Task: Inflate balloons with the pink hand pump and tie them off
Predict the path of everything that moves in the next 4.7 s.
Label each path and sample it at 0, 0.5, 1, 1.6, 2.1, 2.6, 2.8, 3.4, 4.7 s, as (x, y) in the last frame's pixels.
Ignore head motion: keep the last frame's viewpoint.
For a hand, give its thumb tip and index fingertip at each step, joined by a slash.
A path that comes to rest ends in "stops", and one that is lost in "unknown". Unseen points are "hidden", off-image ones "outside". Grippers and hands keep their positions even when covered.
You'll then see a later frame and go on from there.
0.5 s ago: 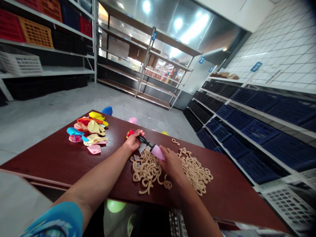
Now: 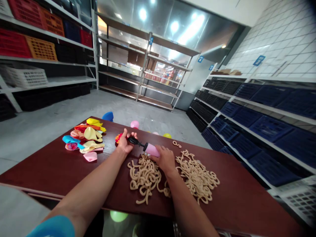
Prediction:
red balloon with yellow print: (118, 138) (124, 136) (119, 103) (137, 108) (116, 64) (140, 99) (130, 71) (145, 97) (120, 49)
pink hand pump: (152, 150) (159, 151) (167, 147) (170, 147) (171, 146) (172, 147) (174, 147) stops
left hand: (126, 128)/(127, 137) (131, 127)/(134, 133) (135, 106)/(133, 112) (152, 112)/(150, 120) (137, 81)/(134, 90) (156, 109)/(152, 118) (149, 89)/(144, 98) (159, 110)/(155, 119) (147, 80)/(141, 90)

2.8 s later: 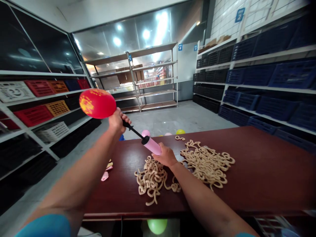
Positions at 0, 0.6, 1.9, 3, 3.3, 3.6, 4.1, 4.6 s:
red balloon with yellow print: (98, 103) (120, 115) (82, 95) (105, 113) (104, 111) (71, 96) (108, 117) (89, 106)
left hand: (120, 107)/(119, 116) (138, 119)/(137, 127) (114, 102)/(113, 112) (129, 119)/(129, 127) (129, 117)/(128, 126) (110, 105)/(108, 114) (132, 121)/(132, 130) (121, 113)/(120, 122)

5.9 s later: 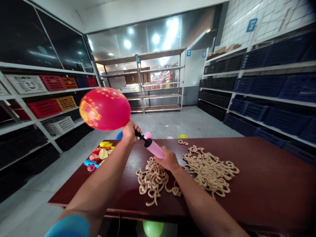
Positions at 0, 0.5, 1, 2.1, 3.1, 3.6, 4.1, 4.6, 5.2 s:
red balloon with yellow print: (105, 109) (104, 106) (79, 92) (86, 98) (100, 107) (75, 83) (113, 116) (69, 92) (94, 99)
left hand: (132, 118)/(131, 126) (132, 117)/(131, 124) (121, 107)/(119, 116) (125, 110)/(124, 119) (132, 118)/(131, 125) (122, 104)/(121, 115) (138, 124)/(137, 131) (119, 108)/(118, 117) (130, 115)/(128, 124)

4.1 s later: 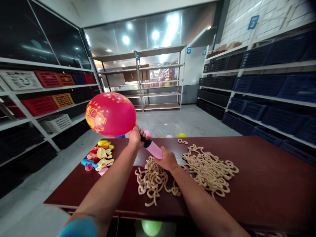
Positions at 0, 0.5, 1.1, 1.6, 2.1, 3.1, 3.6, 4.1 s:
red balloon with yellow print: (111, 115) (63, 89) (91, 96) (104, 108) (110, 134) (136, 129) (143, 133) (150, 130)
pink hand pump: (154, 149) (155, 149) (155, 148) (154, 149) (176, 163) (171, 167) stops
left hand: (137, 123)/(136, 131) (117, 106)/(116, 116) (128, 114)/(126, 123) (134, 121)/(133, 128) (139, 134)/(141, 142) (142, 149)/(140, 150) (147, 154)/(145, 150) (147, 153)/(146, 152)
right hand: (155, 157)/(159, 151) (155, 157)/(159, 150) (155, 157)/(159, 150) (155, 158)/(159, 152) (151, 157)/(149, 143) (141, 154)/(142, 147) (141, 154)/(142, 147) (147, 146)/(145, 147)

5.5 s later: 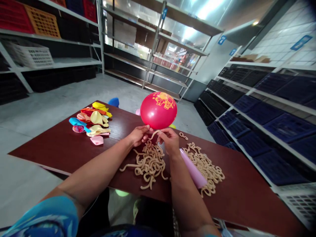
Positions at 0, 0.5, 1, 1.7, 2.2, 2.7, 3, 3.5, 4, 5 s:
red balloon with yellow print: (159, 110) (158, 116) (165, 117) (168, 111) (174, 115) (160, 113) (156, 116) (156, 110) stops
short beige cord: (156, 133) (155, 132) (141, 111) (146, 128) (149, 130) (144, 130) (143, 128) (145, 128) (148, 131) (149, 130)
left hand: (150, 126)/(151, 130) (152, 129)/(153, 135) (146, 126)/(146, 131) (149, 129)/(145, 131) (151, 129)/(148, 132) (144, 128)/(143, 132) (143, 127)/(145, 132) (145, 126)/(146, 133) (148, 129)/(148, 135) (149, 129)/(150, 135)
right hand: (160, 132)/(160, 132) (160, 133)/(158, 132) (140, 114)/(139, 105) (150, 132)/(146, 130) unknown

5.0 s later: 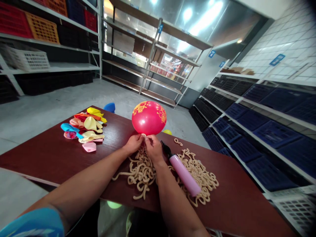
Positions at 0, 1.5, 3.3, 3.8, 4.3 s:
red balloon with yellow print: (149, 118) (143, 120) (144, 116) hidden hidden
cream uninflated balloon: (89, 136) (89, 136) (89, 136) (88, 136) (121, 121)
right hand: (147, 138)/(146, 139) (151, 136)/(150, 138) (131, 129)/(133, 122) (97, 136)/(98, 137) (129, 122)/(127, 121)

